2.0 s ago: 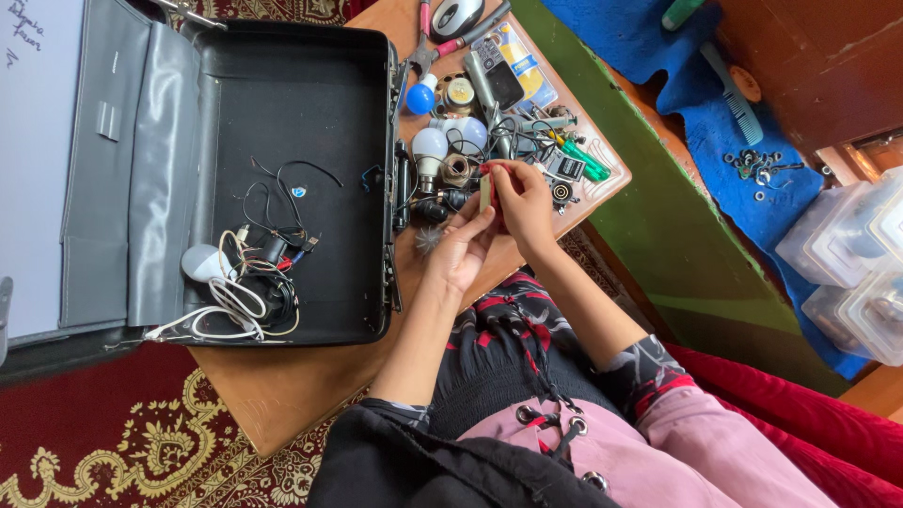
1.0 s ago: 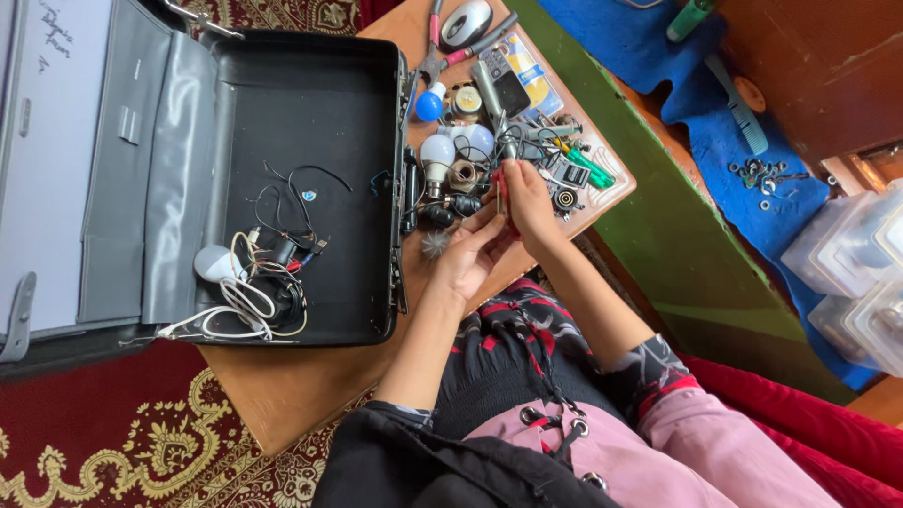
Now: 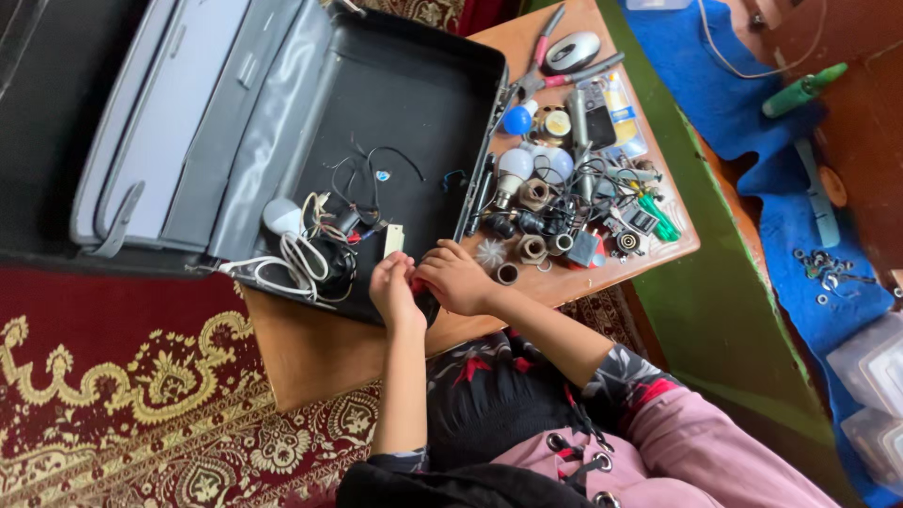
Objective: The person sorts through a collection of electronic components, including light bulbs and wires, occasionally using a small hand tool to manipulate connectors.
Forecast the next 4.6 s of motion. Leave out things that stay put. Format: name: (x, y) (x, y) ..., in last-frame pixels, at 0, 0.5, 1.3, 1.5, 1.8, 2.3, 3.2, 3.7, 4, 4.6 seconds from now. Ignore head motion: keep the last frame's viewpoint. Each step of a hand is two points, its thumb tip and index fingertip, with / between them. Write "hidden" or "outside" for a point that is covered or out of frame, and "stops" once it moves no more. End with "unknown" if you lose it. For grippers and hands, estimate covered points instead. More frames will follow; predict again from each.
red cloth: (416, 281) (545, 243) (656, 235) (683, 231) (705, 210) (696, 179) (677, 175) (675, 188) (682, 155) (610, 126)
gray-teal desoldering pump: (634, 175) (634, 175) (634, 175) (634, 175) (634, 175) (634, 175) (634, 162) (630, 140) (628, 144) (603, 159)
left hand: (401, 263)/(399, 254) (504, 252)/(511, 247) (573, 220)/(578, 210) (631, 193)/(623, 168) (660, 191)/(639, 157) (652, 196)/(630, 169) (651, 202)/(637, 172) (657, 155)/(647, 150) (618, 159)/(629, 166) (590, 177)/(595, 204)
right hand: (428, 287)/(417, 277) (550, 230)/(535, 234) (665, 219)/(650, 220) (702, 206)/(683, 215) (717, 186)/(703, 198) (684, 175)/(692, 169) (663, 171)/(652, 175) (661, 164)/(647, 174) (700, 123)/(674, 138) (626, 104)/(609, 122)

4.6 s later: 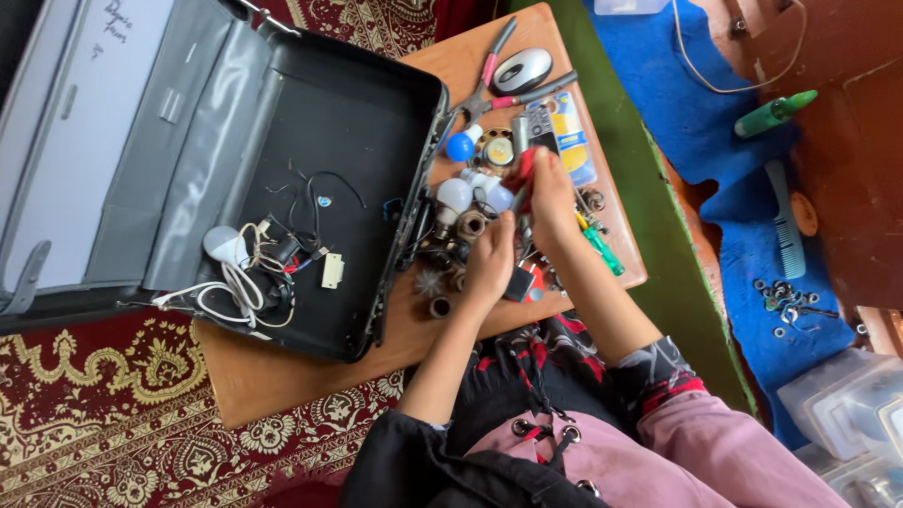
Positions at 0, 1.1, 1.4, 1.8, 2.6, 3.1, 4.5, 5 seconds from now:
red cloth: (523, 168) (473, 196) (432, 211) (553, 217) (438, 209) (453, 215) (436, 248) (427, 248)
gray-teal desoldering pump: (519, 199) (467, 222) (454, 221) (436, 219) (437, 218) (453, 222) (440, 231) (434, 232)
left hand: (506, 217)/(515, 242) (447, 245)/(451, 253) (432, 243)/(448, 239) (403, 237)/(417, 262) (402, 237)/(425, 246) (429, 240)/(440, 261) (422, 261)/(421, 243) (421, 246)/(430, 222)
right hand: (540, 146)/(522, 164) (510, 168)/(474, 192) (456, 191)/(434, 222) (602, 184)/(570, 197) (443, 204)/(433, 198) (471, 200)/(451, 208) (408, 261)/(415, 241) (404, 257)/(411, 235)

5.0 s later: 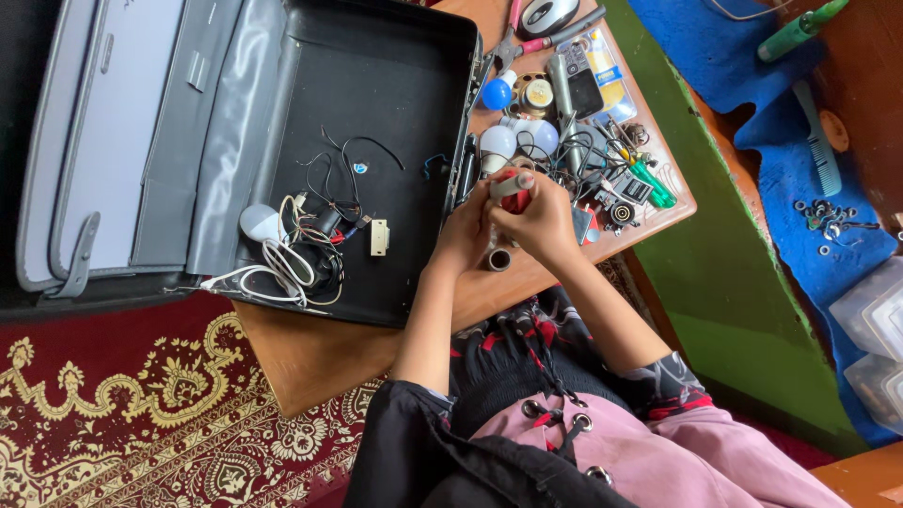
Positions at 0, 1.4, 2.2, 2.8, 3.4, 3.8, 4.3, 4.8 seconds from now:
red cloth: (514, 195) (520, 174) (494, 178) (529, 199) (542, 210) (563, 174) (485, 226) (462, 218)
gray-teal desoldering pump: (505, 186) (503, 191) (497, 204) (492, 215) (531, 232) (454, 192) (444, 193) (383, 202)
left hand: (493, 203)/(498, 178) (500, 209)/(512, 215) (500, 221)/(486, 214) (480, 201)/(496, 229) (525, 230)/(532, 246) (475, 204)/(482, 202) (470, 202)/(469, 202) (398, 198)/(407, 204)
right hand: (491, 206)/(496, 184) (519, 161)/(506, 163) (491, 173)/(484, 177) (529, 162)/(517, 173) (554, 157)/(545, 179) (582, 143)/(569, 148) (484, 198)/(478, 210) (455, 222)/(456, 224)

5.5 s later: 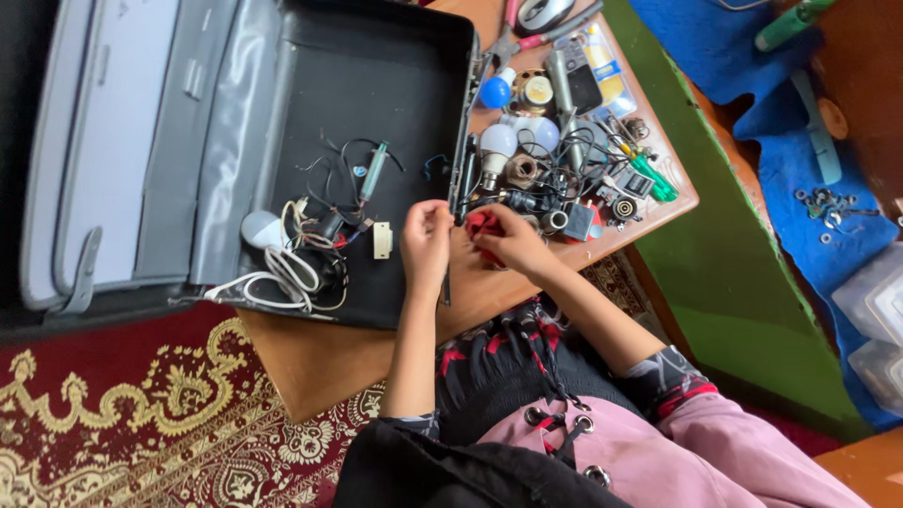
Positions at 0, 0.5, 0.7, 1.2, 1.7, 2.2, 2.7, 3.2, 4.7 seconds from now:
red cloth: (484, 230) (552, 205) (549, 198) (515, 183) (595, 140) (621, 122) (627, 103) (575, 151) (557, 178)
thin black wire: hidden (571, 145) (571, 145) (571, 145) (583, 127) (628, 95) (612, 103) (573, 128) (525, 137)
left hand: (446, 208)/(445, 204) (494, 182)/(485, 157) (491, 186)/(483, 158) (489, 176)/(489, 164) (491, 178)/(478, 149) (489, 173)/(482, 155) (499, 180)/(484, 158) (503, 184)/(485, 161) (471, 179)/(472, 192)
right hand: (475, 238)/(471, 218) (537, 199)/(537, 202) (536, 201)/(541, 191) (508, 190)/(520, 165) (575, 128)/(572, 126) (612, 98)/(606, 93) (596, 91)/(592, 96) (569, 133)/(569, 144) (547, 173)/(553, 165)

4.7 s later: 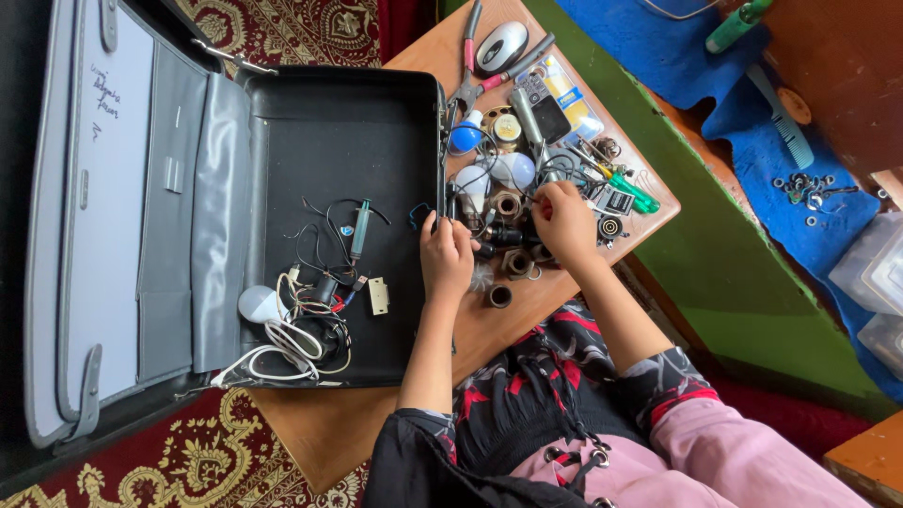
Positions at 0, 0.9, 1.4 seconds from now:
red cloth: (543, 209) (503, 219) (619, 156)
thin black wire: (505, 172) (457, 172) (532, 173)
right hand: (533, 206)/(537, 197) (488, 225)/(494, 214) (606, 136)/(614, 136)

